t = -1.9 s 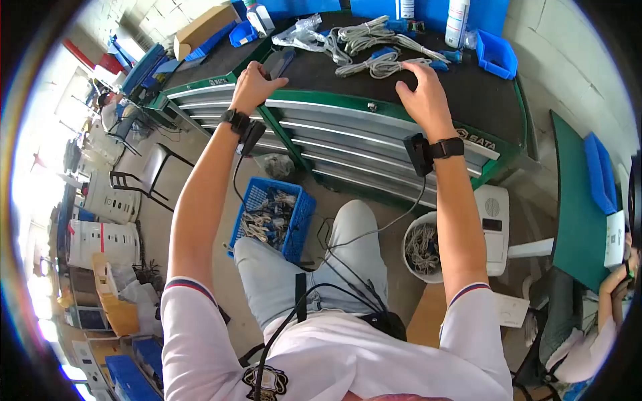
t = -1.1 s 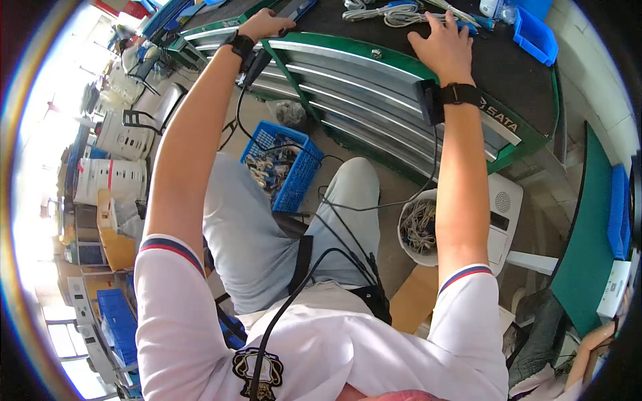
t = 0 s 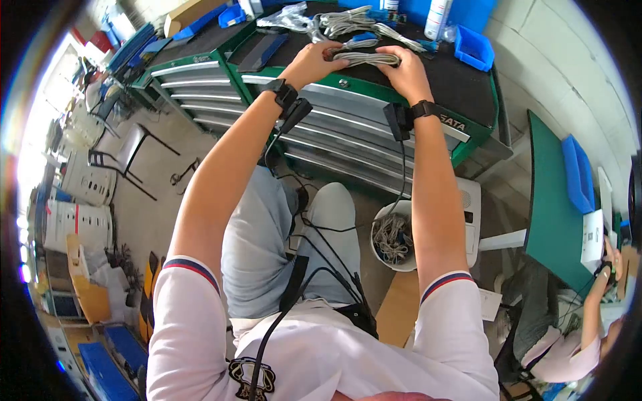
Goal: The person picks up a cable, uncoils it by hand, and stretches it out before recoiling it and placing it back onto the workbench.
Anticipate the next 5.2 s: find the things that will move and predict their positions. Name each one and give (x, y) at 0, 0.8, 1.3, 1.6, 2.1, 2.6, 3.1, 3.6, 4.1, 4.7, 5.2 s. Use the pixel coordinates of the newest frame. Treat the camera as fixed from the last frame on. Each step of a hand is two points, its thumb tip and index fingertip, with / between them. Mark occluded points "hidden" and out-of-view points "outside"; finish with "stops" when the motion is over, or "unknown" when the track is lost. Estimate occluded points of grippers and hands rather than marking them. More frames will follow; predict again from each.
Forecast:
grey cable with blue connector: (365, 59) (377, 42) (372, 39) (373, 39) (370, 36) (367, 36) (369, 35) (368, 34) (371, 37) (366, 42) (368, 42)
left hand: (348, 62)/(342, 44) (337, 40)/(342, 39) (341, 33)/(353, 43) (346, 32)/(359, 37) (343, 36)/(355, 43) (340, 34)/(352, 41) (341, 36)/(354, 40) (340, 34)/(354, 38) (342, 36)/(358, 37) (344, 36)/(349, 49) (347, 38)/(349, 53)
right hand: (378, 64)/(379, 51) (355, 44)/(358, 50) (352, 37)/(351, 43) (360, 36)/(357, 42) (353, 44)/(350, 49) (348, 44)/(346, 47) (347, 41)/(348, 46) (351, 40)/(353, 44) (355, 42)/(351, 47) (346, 48)/(349, 50) (350, 43)/(353, 45)

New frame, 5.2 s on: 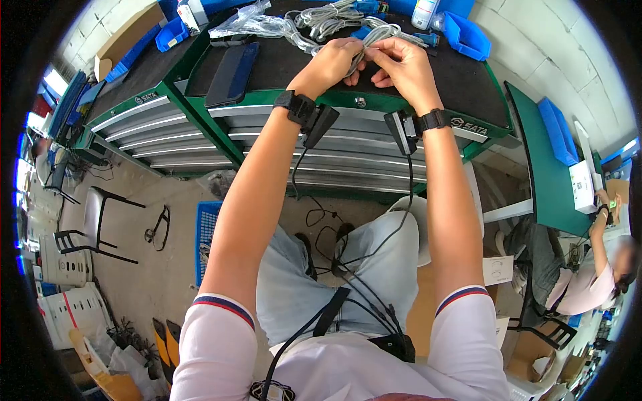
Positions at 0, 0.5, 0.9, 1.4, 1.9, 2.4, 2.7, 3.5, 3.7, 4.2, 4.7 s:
grey cable with blue connector: (369, 42) (371, 38) (371, 32) (370, 33) (367, 38) (370, 38) (372, 36) (371, 40) (369, 36) (363, 34) (359, 29)
white twist tie: (365, 47) (367, 43) (368, 40) (366, 47) (367, 48) (367, 46) (367, 50) (367, 45) (370, 44) (388, 42) (406, 49)
left hand: (360, 43)/(363, 62) (361, 41)/(372, 47) (364, 43)/(370, 35) (363, 43)/(371, 32) (356, 39)/(368, 41) (362, 43)/(371, 43) (364, 43)/(373, 39) (364, 44)/(370, 47) (360, 42)/(369, 45) (350, 36)/(364, 34) (346, 34)/(358, 45)
right hand: (371, 50)/(369, 51) (379, 44)/(373, 50) (381, 44)/(375, 46) (373, 47)/(366, 59) (369, 53)/(371, 48) (374, 50)/(369, 52) (375, 49)/(368, 60) (370, 51)/(368, 51) (377, 46)/(372, 49) (402, 41)/(400, 45) (413, 42)/(414, 44)

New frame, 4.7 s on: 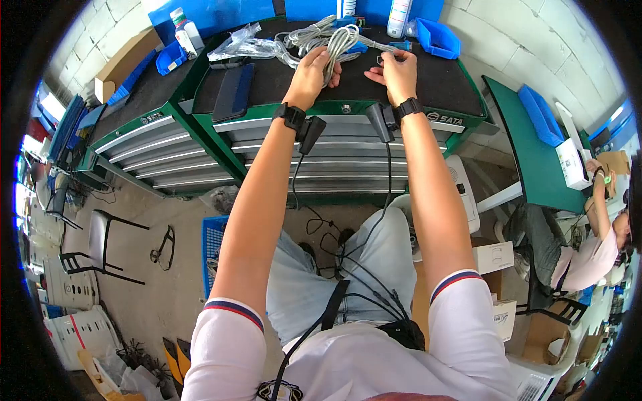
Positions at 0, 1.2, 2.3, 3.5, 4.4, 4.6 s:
grey cable with blue connector: (338, 46) (216, 240) (322, 263) (329, 209) (301, 56) (299, 49)
left hand: (328, 51)/(339, 60) (229, 221)/(226, 225) (344, 284)/(353, 276) (340, 213)/(370, 190) (309, 67)/(312, 71) (309, 61)/(312, 65)
right hand: (385, 51)/(387, 53) (415, 206)/(404, 209) (408, 275)/(389, 275) (415, 222)/(412, 214) (421, 80)/(426, 82) (415, 68)/(425, 71)

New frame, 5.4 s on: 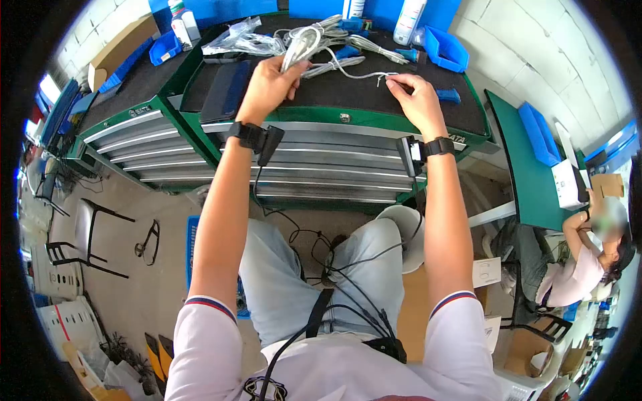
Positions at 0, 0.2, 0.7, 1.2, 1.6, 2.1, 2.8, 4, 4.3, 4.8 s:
grey cable with blue connector: (298, 52) (295, 50) (297, 50) (293, 51) (304, 49) (348, 40) (350, 50) stops
left hand: (307, 64)/(304, 75) (306, 64)/(309, 71) (308, 65)/(311, 71) (301, 58)/(302, 71) (296, 56)/(298, 66) (355, 48)/(360, 64) (359, 53)/(367, 71) (357, 49)/(361, 69) (348, 47)/(361, 67) (352, 50)/(356, 65)
right hand: (386, 83)/(390, 78) (398, 83)/(402, 82) (403, 74)/(393, 78) (410, 76)/(396, 77) (418, 79)/(406, 88) (416, 70)/(417, 89) (424, 69)/(417, 84) (427, 73)/(411, 87) (421, 71)/(408, 86) (415, 73)/(404, 73)

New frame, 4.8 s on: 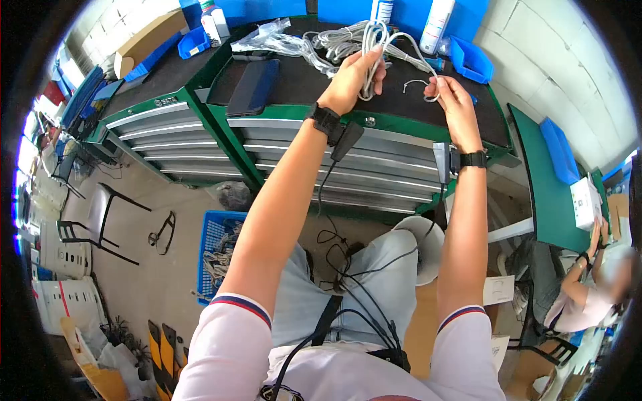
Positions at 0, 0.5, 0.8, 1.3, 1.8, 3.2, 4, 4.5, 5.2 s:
grey cable with blue connector: (374, 50) (382, 50) (389, 55) (389, 58) (393, 60) (399, 62) (397, 65) (392, 65) (392, 51)
left hand: (380, 53)/(384, 68) (395, 67)/(389, 72) (394, 70)/(392, 76) (397, 69)/(398, 82) (397, 69)/(393, 82) (408, 86)/(401, 83) (392, 64)/(397, 82) (401, 65)/(392, 72) (398, 67)/(395, 64)
right hand: (441, 80)/(430, 80) (453, 77)/(453, 71) (403, 67)/(415, 55) (418, 73)/(423, 88) (423, 72)/(426, 94) (427, 70)/(419, 80) (435, 79)/(432, 95) (429, 68)/(428, 78) (437, 70)/(435, 79)

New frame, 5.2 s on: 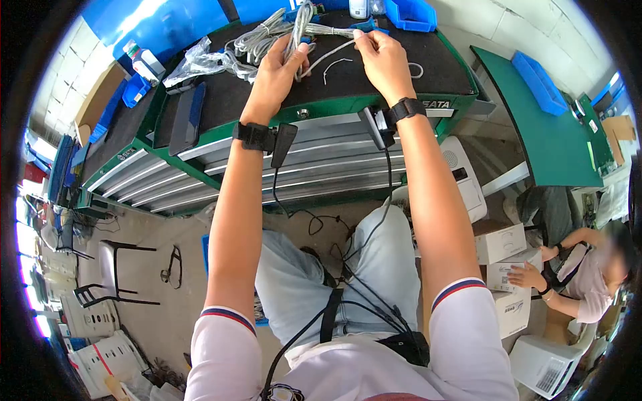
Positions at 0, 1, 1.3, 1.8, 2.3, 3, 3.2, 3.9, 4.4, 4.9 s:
grey cable with blue connector: (300, 33) (286, 40) (282, 38) (291, 41) (288, 37) (290, 33) (300, 35) (285, 44) (295, 38) (294, 41)
left hand: (308, 48)/(308, 45) (292, 41)/(304, 50) (282, 45)/(293, 48) (306, 48)/(303, 60) (294, 43)/(299, 60) (289, 41)/(304, 50) (301, 46)/(311, 49) (280, 39)/(299, 61) (298, 45)/(312, 47) (277, 39)/(308, 57)
right hand: (357, 33)/(362, 44) (388, 23)/(382, 38) (375, 33)/(372, 48) (303, 79)/(310, 46) (313, 63)/(330, 72) (376, 42)/(388, 62) (358, 50)/(363, 57) (309, 75)/(314, 75) (353, 31)/(343, 36) (378, 29)/(369, 28)

